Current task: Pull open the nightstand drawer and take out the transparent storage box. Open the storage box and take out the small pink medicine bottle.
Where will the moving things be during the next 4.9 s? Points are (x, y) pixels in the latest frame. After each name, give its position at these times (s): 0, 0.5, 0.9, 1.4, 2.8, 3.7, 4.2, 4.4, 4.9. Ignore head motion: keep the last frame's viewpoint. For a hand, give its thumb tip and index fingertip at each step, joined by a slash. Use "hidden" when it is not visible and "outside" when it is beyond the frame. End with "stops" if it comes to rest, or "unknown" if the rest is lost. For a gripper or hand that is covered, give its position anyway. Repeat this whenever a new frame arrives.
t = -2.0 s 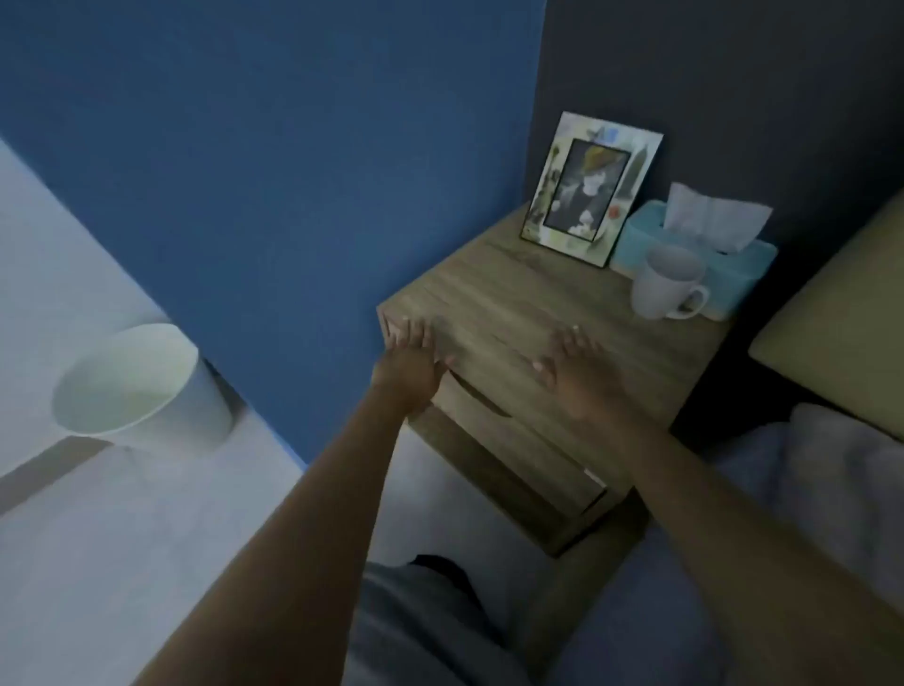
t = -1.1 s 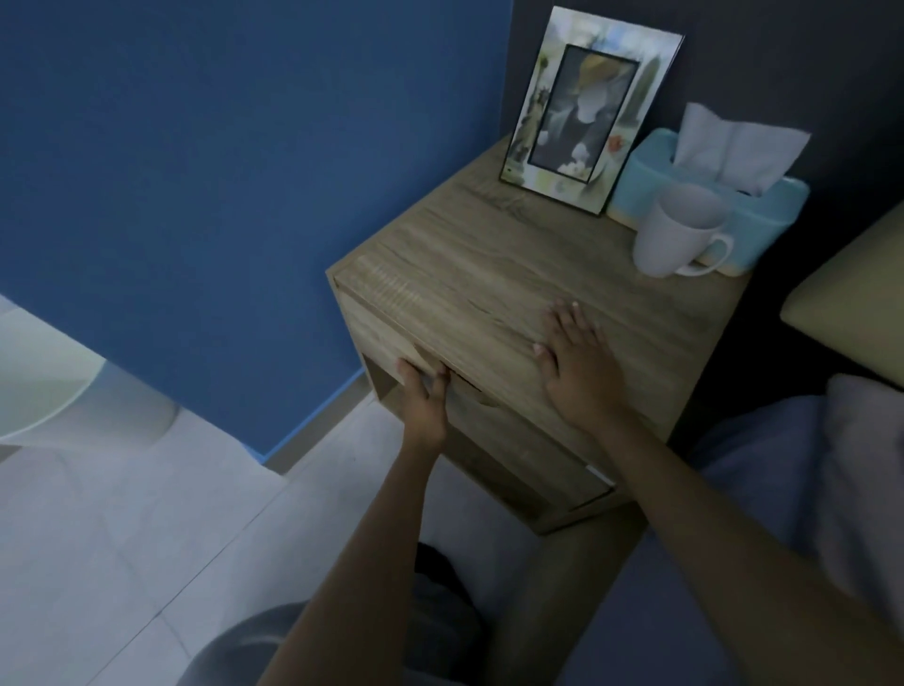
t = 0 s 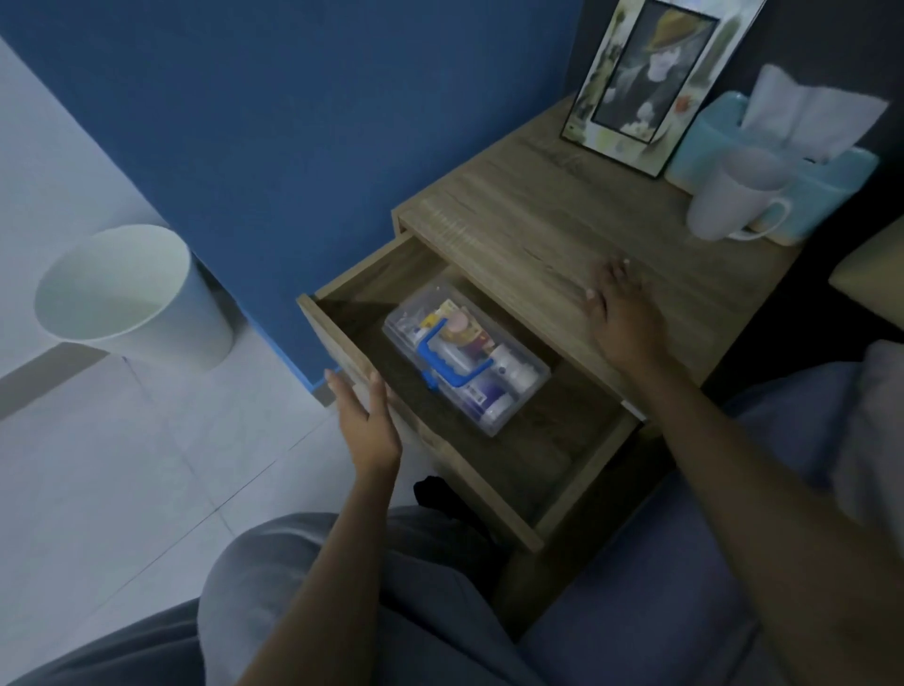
transparent storage box with blue handle: (465, 356) (471, 347) (464, 339) (447, 289) (578, 162) (575, 164) (581, 154) (574, 157) (564, 167)
small pink bottle cap: (458, 324) (458, 324) (453, 314) (426, 236) hidden hidden hidden (534, 151) (534, 151)
left hand: (372, 375)/(336, 366) (429, 287)/(416, 291) (424, 274)/(416, 309) (373, 172)/(356, 235) (541, 180)/(540, 219) (544, 232)/(537, 223) (480, 162)/(482, 156) (481, 162)/(471, 152) (480, 172)/(467, 156)
right hand: (596, 287)/(610, 262) (504, 377)/(542, 360) (508, 376)/(533, 367) (519, 306)/(534, 300) (635, 155)/(616, 165) (664, 144)/(631, 165) (712, 82)/(667, 90) (717, 42)/(682, 51) (674, 74)/(662, 93)

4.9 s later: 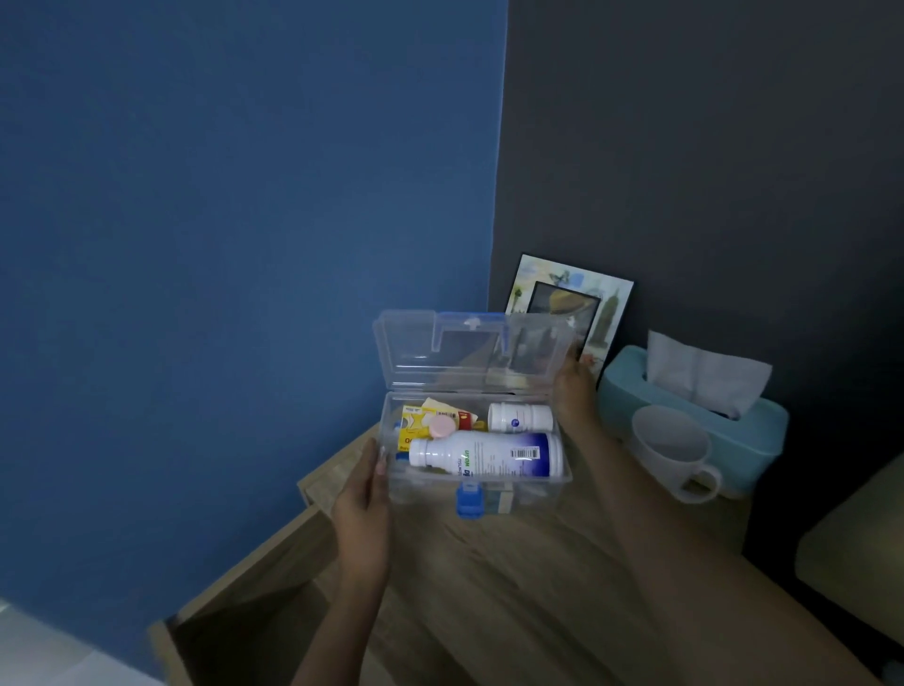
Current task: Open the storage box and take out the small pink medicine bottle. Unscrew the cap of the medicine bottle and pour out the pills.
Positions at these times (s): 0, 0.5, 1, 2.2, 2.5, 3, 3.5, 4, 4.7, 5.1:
small pink bottle cap: (442, 424) (442, 424) hidden (519, 574) (516, 587) (533, 600) (528, 588) (521, 587) (522, 590) (518, 583)
small clear pill bottle: hidden hidden hidden (530, 576) (526, 593) (540, 603) (538, 591) (536, 594) (533, 598) (528, 590)
left hand: (382, 457)/(372, 433) (383, 458)/(375, 432) (430, 409)/(417, 400) (519, 573)/(528, 553) (514, 576)/(524, 571) (519, 574)/(533, 597) (523, 577)/(534, 576) (521, 578)/(530, 581) (525, 578)/(528, 587) (523, 567)/(523, 587)
right hand: (569, 347)/(565, 354) (556, 354)/(527, 374) (562, 395)/(541, 411) (538, 575)/(521, 553) (532, 590)/(519, 561) (542, 603)/(545, 564) (540, 591)/(543, 556) (532, 592)/(531, 560) (536, 590)/(531, 561) (535, 592)/(532, 551)

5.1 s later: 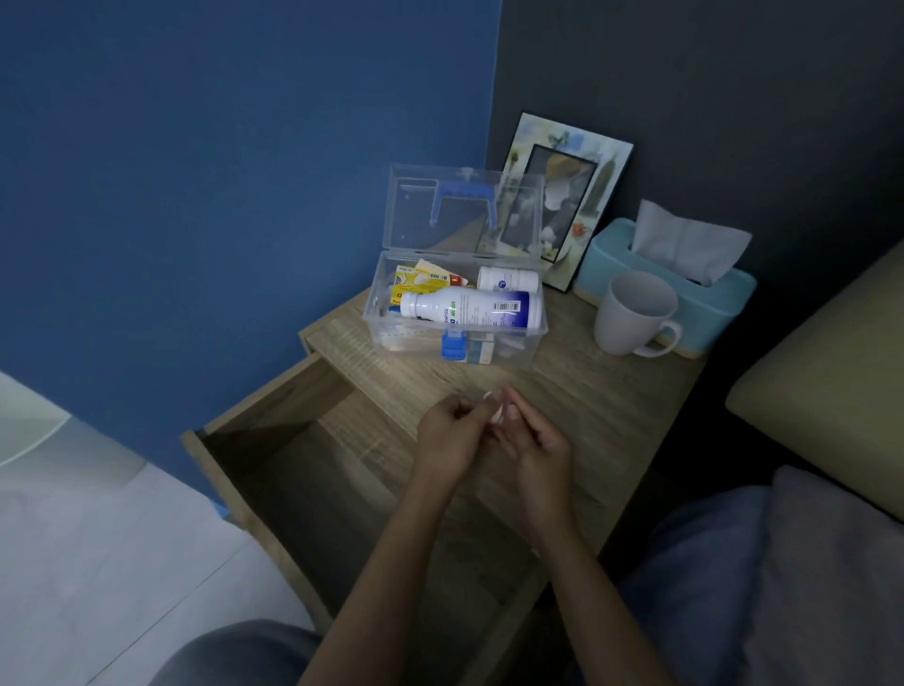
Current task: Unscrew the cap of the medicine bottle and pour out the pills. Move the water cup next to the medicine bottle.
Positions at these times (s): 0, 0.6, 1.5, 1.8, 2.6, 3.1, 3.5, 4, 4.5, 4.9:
small pink bottle cap: (492, 405) (482, 408) (488, 431) (491, 434) stops
small clear pill bottle: (500, 410) (500, 410) (520, 435) (522, 441) stops
white mug: (636, 313) (636, 313) (636, 313) (636, 313) (638, 312) (623, 338) (590, 382) stops
left hand: (497, 393)/(497, 411) (479, 389)/(490, 409) (491, 450)/(495, 419) (500, 447)/(498, 409) (477, 431)/(469, 392) (474, 431)/(466, 397) (476, 434)/(468, 391) (476, 435)/(469, 388) (400, 301)/(367, 280) (370, 261)/(370, 268)
right hand: (505, 410)/(506, 383) (507, 416)/(508, 390) (511, 446)/(514, 423) (516, 446)/(520, 416) (689, 317)/(675, 323) (672, 346)/(648, 354) (644, 386)/(621, 399) (648, 382)/(623, 391) (559, 184)/(556, 203) (574, 143)/(549, 188)

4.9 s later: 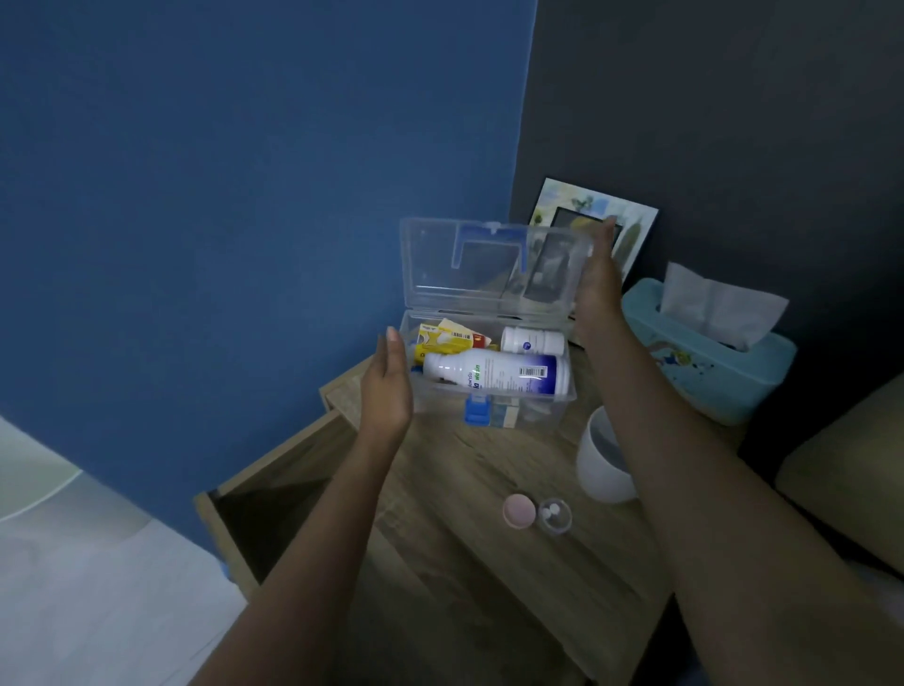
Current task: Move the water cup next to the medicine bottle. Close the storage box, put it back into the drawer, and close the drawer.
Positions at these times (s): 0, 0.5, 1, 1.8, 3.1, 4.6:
transparent storage box with blue handle: (487, 362) (479, 364) (478, 362) (477, 362) (314, 481) outside
left hand: (394, 326)/(394, 328) (408, 338)/(418, 355) (418, 358)/(397, 362) (478, 381)/(485, 419) (284, 339)/(297, 368) (281, 477)/(253, 460)
right hand: (601, 212)/(573, 251) (550, 341)/(565, 328) (545, 339)/(568, 325) (549, 344)/(568, 327) (481, 403)/(453, 423) (387, 582)/(395, 536)

